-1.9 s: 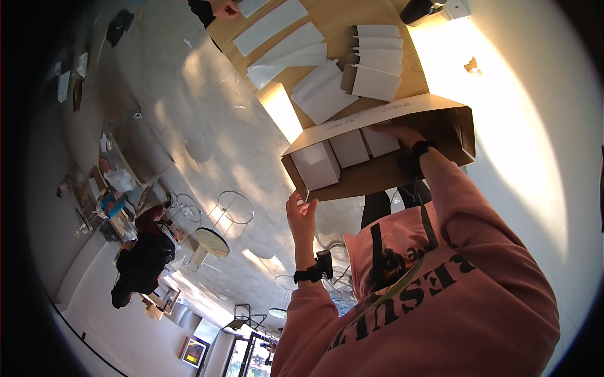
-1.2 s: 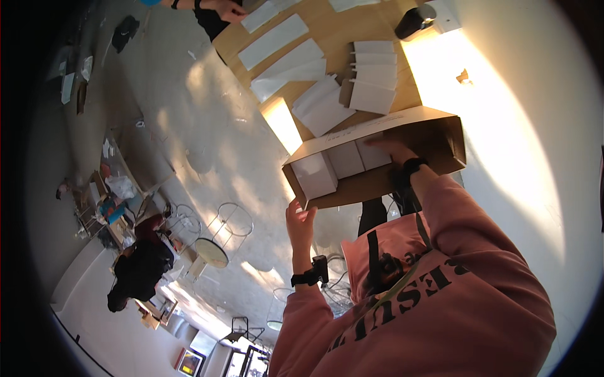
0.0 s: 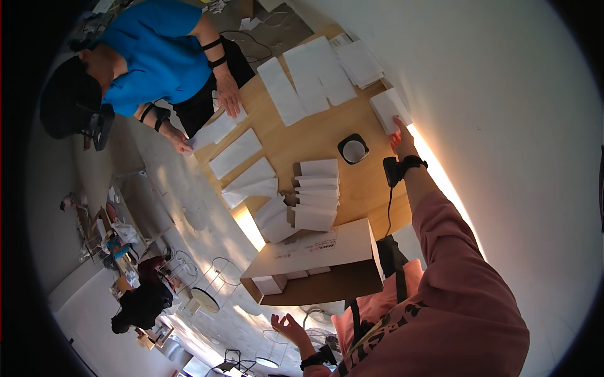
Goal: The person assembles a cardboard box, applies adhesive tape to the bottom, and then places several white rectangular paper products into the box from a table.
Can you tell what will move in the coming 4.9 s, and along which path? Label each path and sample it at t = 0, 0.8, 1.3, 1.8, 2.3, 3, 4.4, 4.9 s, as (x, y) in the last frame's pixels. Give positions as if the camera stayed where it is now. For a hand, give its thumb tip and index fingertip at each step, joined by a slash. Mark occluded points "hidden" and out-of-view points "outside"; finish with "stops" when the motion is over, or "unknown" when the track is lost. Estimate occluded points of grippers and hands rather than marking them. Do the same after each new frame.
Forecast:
stack of white boxes with oval cutout: (390, 109) (428, 186) outside outside outside outside outside outside
left hand: (287, 316)/(273, 315) (276, 307)/(261, 303) outside/(298, 371) outside outside outside outside/(246, 369) outside/(247, 360)
right hand: (394, 118)/(395, 126) (441, 182)/(435, 171) outside/(366, 367) outside outside outside outside outside/(267, 372)

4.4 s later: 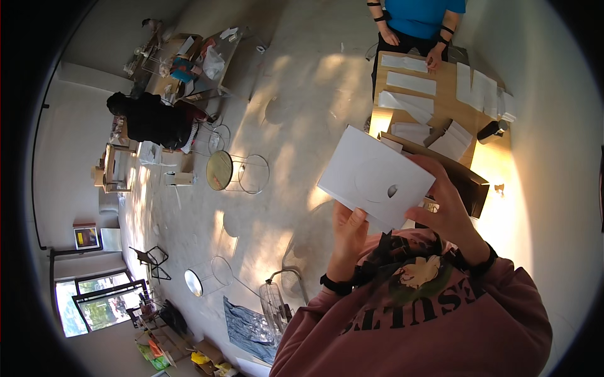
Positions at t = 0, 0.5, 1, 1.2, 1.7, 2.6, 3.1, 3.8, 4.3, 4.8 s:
stack of white boxes with oval cutout: (380, 176) (420, 166) (502, 165) (501, 176) (481, 190) (518, 218) (497, 185) (494, 168) stops
flat white paper box: hidden (387, 177) (417, 171) (437, 171) (445, 186) (459, 186) (482, 174) (478, 162) (467, 167) (466, 163)
left hand: (358, 209)/(358, 181) (377, 193)/(375, 170) (399, 182)/(399, 163) (421, 182)/(417, 160) (446, 191)/(439, 173) (445, 184)/(443, 175) (469, 195)/(461, 178) (467, 187)/(455, 173) (458, 193)/(443, 185) (458, 190)/(443, 182)
right hand: (404, 214)/(411, 161) (441, 184)/(436, 171) (498, 196)/(496, 175) (494, 211)/(496, 188) (479, 214)/(479, 197) (512, 234)/(510, 228) (492, 194)/(493, 196) (491, 182)/(499, 180) (508, 120)/(502, 126) (505, 114)/(501, 121)

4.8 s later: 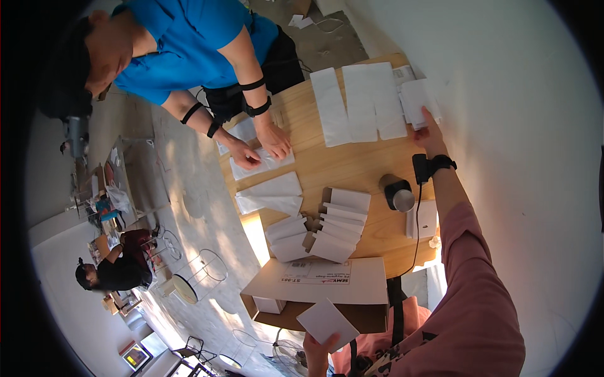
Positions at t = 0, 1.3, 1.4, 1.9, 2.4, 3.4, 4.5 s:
flat white paper box: (327, 326) (296, 342) (293, 346) (275, 317) (335, 296) (322, 284) (322, 284)
uneven stack of white boxes: (419, 102) (434, 312) (413, 334) (383, 353) (389, 352) (356, 370) (383, 357)
left hand: (338, 334)/(322, 322) (297, 350)/(291, 338) (294, 350)/(290, 339) (275, 322)/(271, 311) (332, 298)/(326, 286) (346, 357)/(352, 341) (288, 287)/(295, 282)
right hand: (423, 108)/(421, 118) (460, 303)/(453, 287) (441, 327)/(434, 311) (411, 351)/(404, 333) (414, 350)/(407, 333) (394, 364)/(385, 344) (400, 366)/(394, 344)

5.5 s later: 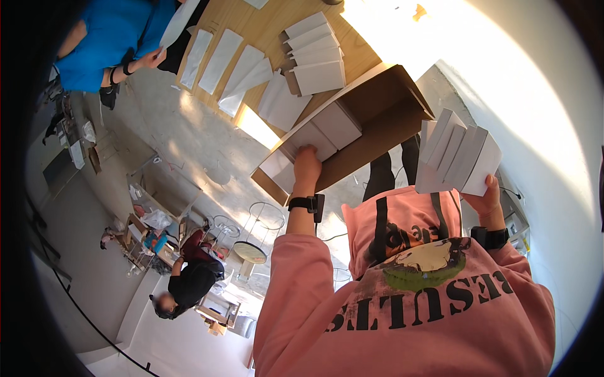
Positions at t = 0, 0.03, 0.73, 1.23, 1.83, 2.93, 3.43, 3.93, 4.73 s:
uneven stack of white boxes: (457, 156) (456, 156) (457, 154) (461, 150) (449, 144) (390, 137) (341, 160) (343, 155) (415, 129)
flat white paper box: hidden hidden hidden hidden hidden hidden hidden (302, 185) (308, 197)
left hand: (310, 155)/(314, 149) (308, 155)/(311, 148) (326, 157)/(330, 142) (341, 141)/(336, 120) (322, 145)/(307, 131) (364, 192)/(349, 145) (333, 200)/(307, 164) (321, 198)/(298, 182) (287, 200)/(283, 176)
right hand: (489, 178)/(466, 155) (489, 178)/(466, 155) (490, 176)/(467, 156) (493, 173)/(469, 153) (485, 160)/(462, 142) (439, 150)/(404, 135) (374, 173)/(362, 150) (364, 169)/(358, 157) (445, 154)/(426, 143)

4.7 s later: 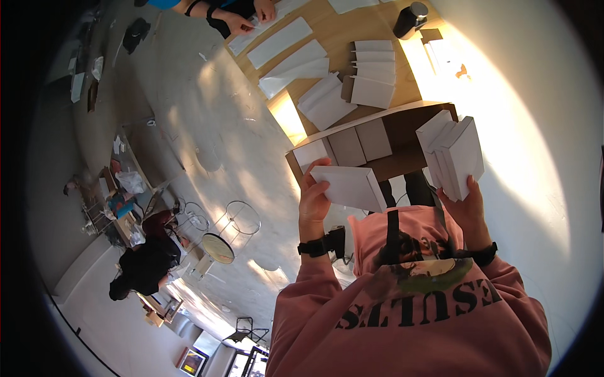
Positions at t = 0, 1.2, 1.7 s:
uneven stack of white boxes: (451, 154) (464, 151) (428, 157)
flat white paper box: (349, 187) (350, 147) (350, 148)
left hand: (327, 185)/(328, 161) (373, 157)/(376, 150) (408, 189)/(402, 149)
right hand: (471, 176)/(455, 167) (483, 172)/(467, 164) (455, 177)/(435, 167)

